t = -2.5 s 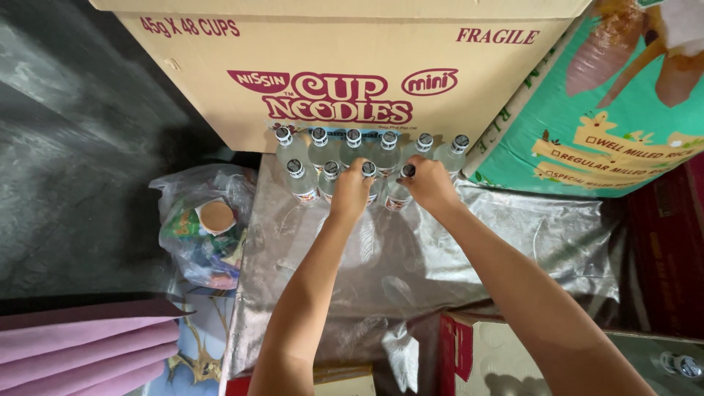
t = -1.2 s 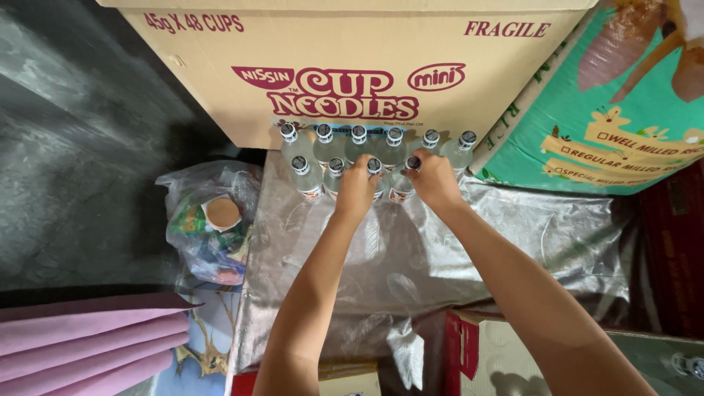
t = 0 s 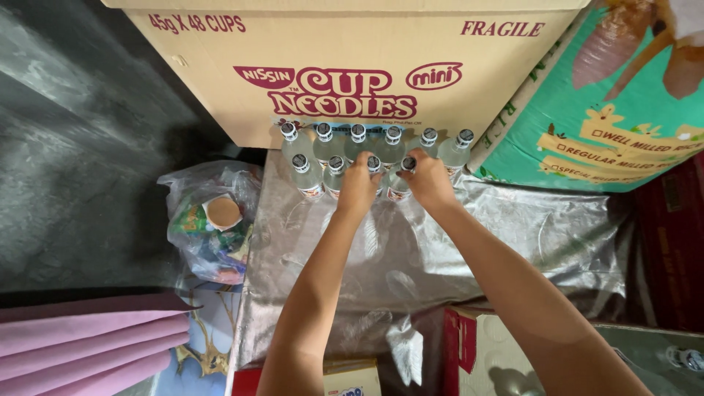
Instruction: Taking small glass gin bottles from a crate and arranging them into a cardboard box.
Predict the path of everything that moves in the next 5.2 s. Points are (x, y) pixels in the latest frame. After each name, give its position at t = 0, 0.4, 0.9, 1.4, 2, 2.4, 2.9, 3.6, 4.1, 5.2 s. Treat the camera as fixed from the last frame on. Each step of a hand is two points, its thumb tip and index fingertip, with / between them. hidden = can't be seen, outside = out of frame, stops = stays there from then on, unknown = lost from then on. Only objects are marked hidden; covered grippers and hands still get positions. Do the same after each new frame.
small glass gin bottle: hidden hidden hidden outside outside outside outside outside outside (507, 247)
small glass gin bottle: hidden hidden hidden outside outside outside outside outside outside (595, 270)
left hand: (381, 173)/(371, 154) (384, 175)/(368, 140) (397, 193)/(380, 152) (458, 280)/(453, 234) outside/(577, 357) outside outside outside outside (536, 249)/(528, 219)
right hand: (399, 173)/(409, 157) (401, 174)/(414, 146) (458, 178)/(475, 147) (580, 265)/(601, 237) outside outside outside outside outside (592, 250)/(602, 220)

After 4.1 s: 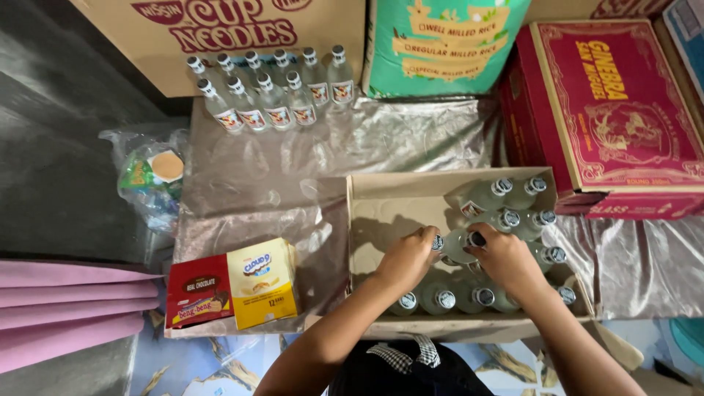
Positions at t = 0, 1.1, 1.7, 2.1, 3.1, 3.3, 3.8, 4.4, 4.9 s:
small glass gin bottle: (430, 244) (348, 118) (340, 104) (337, 106) (330, 104) stops
small glass gin bottle: (462, 244) (377, 104) (361, 97) (358, 100) (349, 100) (348, 100) (347, 100) (347, 99) (354, 98)
left hand: (438, 254)/(436, 235) (347, 102)/(339, 82) (340, 94)/(334, 81) (336, 96)/(331, 85) (324, 91)/(324, 80) (323, 91)/(323, 80) (323, 92)/(322, 82) (320, 90)/(322, 80) (330, 105)/(319, 60)
right hand: (468, 249)/(474, 228) (376, 91)/(378, 70) (362, 87)/(365, 71) (360, 90)/(362, 76) (354, 88)/(352, 76) (351, 89)/(351, 76) (353, 88)/(349, 76) (349, 91)/(348, 70) (380, 95)/(376, 64)

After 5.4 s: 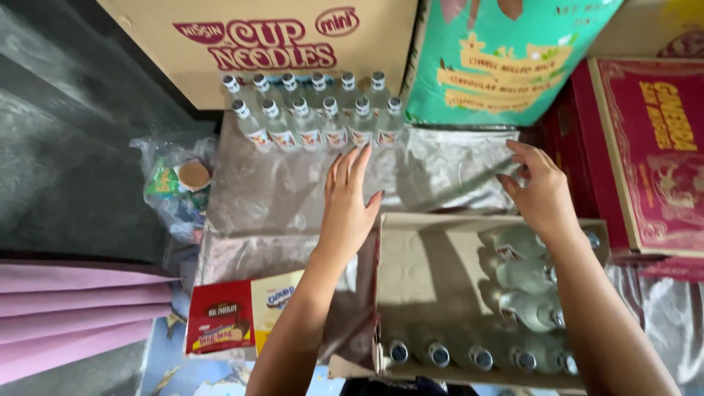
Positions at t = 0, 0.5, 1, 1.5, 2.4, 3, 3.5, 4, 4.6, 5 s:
small glass gin bottle: (433, 346) (433, 346) (429, 346) (426, 338) (459, 311) (478, 175) (440, 131) (426, 124) (418, 126) (418, 127)
small glass gin bottle: (471, 349) (471, 349) (462, 349) (460, 345) (489, 310) (515, 174) (472, 127) (453, 125) (442, 126) (439, 127)
left hand: (382, 195)/(367, 146) (420, 303)/(426, 267) (434, 357)/(437, 337) (429, 347)/(431, 329) (464, 316)/(460, 297) (487, 170)/(478, 151) (446, 122)/(444, 111) (426, 110)/(428, 100) (418, 109)/(421, 100) (418, 108)/(420, 100)
right hand: (502, 180)/(510, 144) (506, 275)/(503, 242) (467, 360)/(457, 326) (481, 358)/(458, 328) (500, 314)/(490, 289) (526, 172)/(523, 146) (477, 124)/(478, 105) (458, 122)/(459, 105) (448, 120)/(448, 104) (445, 122)/(446, 106)

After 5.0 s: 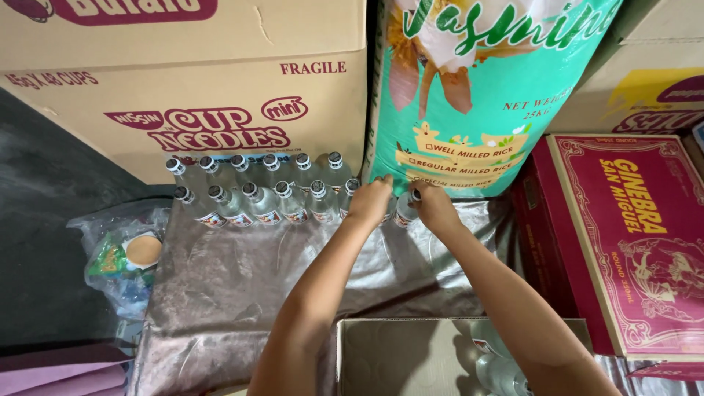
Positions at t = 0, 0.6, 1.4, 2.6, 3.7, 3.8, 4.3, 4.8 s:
small glass gin bottle: (492, 338) (492, 338) (492, 338) (516, 333) (510, 327) (510, 326) (524, 331) (557, 342)
small glass gin bottle: (551, 340) (551, 340) (551, 340) (551, 340) (552, 334) (552, 333) (562, 339) (620, 359)
left hand: (383, 190)/(385, 182) (374, 219)/(377, 188) (309, 352)/(290, 318) (532, 359)/(540, 325) (527, 338)/(514, 315) (524, 338)/(515, 313) (543, 339)/(532, 320) (586, 347)/(576, 326)
right hand: (412, 204)/(412, 187) (424, 212)/(425, 187) (545, 314)/(547, 295) (592, 369)/(595, 340) (554, 333)/(560, 313) (555, 335)/(559, 312) (565, 341)/(574, 320) (625, 345)/(635, 321)

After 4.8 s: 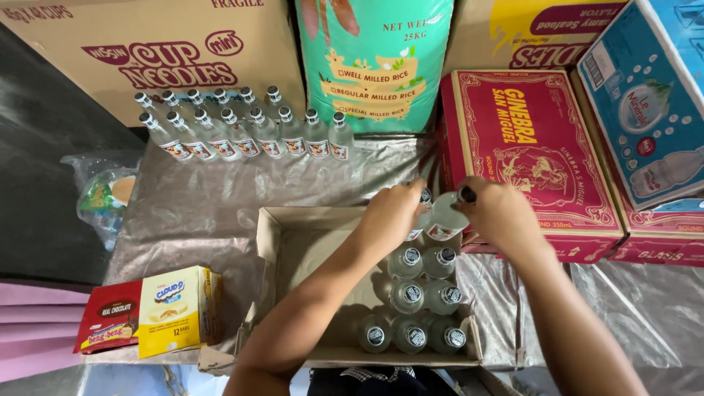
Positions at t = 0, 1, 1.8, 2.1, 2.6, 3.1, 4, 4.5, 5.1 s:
small glass gin bottle: (416, 216) (390, 146) (370, 143) stops
small glass gin bottle: (449, 216) (420, 149) (393, 143) (388, 142) (386, 143) (386, 144) (394, 137) stops
small glass gin bottle: (406, 262) (406, 262) (406, 262) (406, 262) (406, 262) (406, 262) (406, 262) (418, 271) (416, 266)
left hand: (423, 206)/(418, 192) (397, 133)/(391, 118) (366, 135)/(374, 121) (363, 132)/(369, 123) (359, 136)/(368, 125) (368, 129)/(373, 108) (415, 236)/(412, 205) (421, 273)/(425, 255) (409, 263)/(415, 250)
right hand: (453, 206)/(465, 190) (421, 138)/(429, 121) (398, 136)/(396, 122) (394, 137)/(391, 123) (393, 134)/(389, 123) (394, 138)/(391, 116) (460, 192)/(465, 167) (450, 268)/(456, 251) (443, 267)/(449, 253)

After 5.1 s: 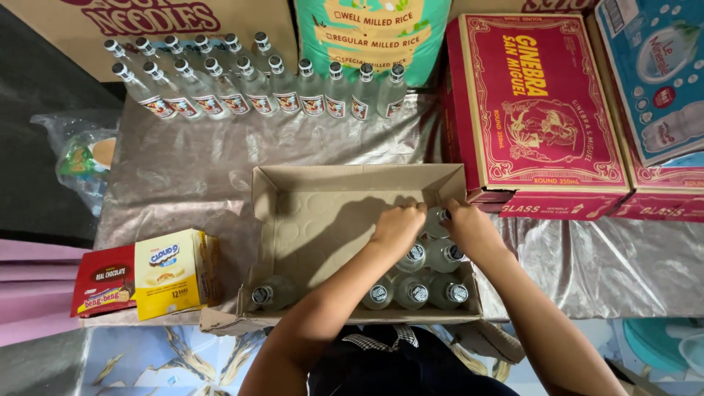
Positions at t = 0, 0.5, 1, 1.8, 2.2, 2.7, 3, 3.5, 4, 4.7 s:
small glass gin bottle: (415, 223) (404, 220) (298, 193) (131, 134) (138, 122) (147, 122) (148, 122) (149, 121) (120, 123) (47, 127)
small glass gin bottle: (439, 222) (429, 223) (346, 182) (190, 118) (185, 117) (185, 123) (183, 124) (176, 124) stops
left hand: (409, 220)/(414, 208) (389, 211)/(403, 206) (289, 183)/(293, 172) (124, 120)/(118, 113) (138, 115)/(129, 104) (146, 117)/(140, 108) (148, 118)/(142, 107) (144, 116)/(143, 109) (134, 119)/(113, 87) (178, 181)/(148, 143)
right hand: (442, 223)/(449, 209) (438, 222)/(441, 201) (348, 174)/(348, 155) (176, 106)/(169, 90) (173, 108)/(172, 95) (170, 115)/(172, 103) (167, 116)/(170, 106) (161, 116)/(164, 105) (160, 111)/(153, 85) (305, 148)/(308, 128)

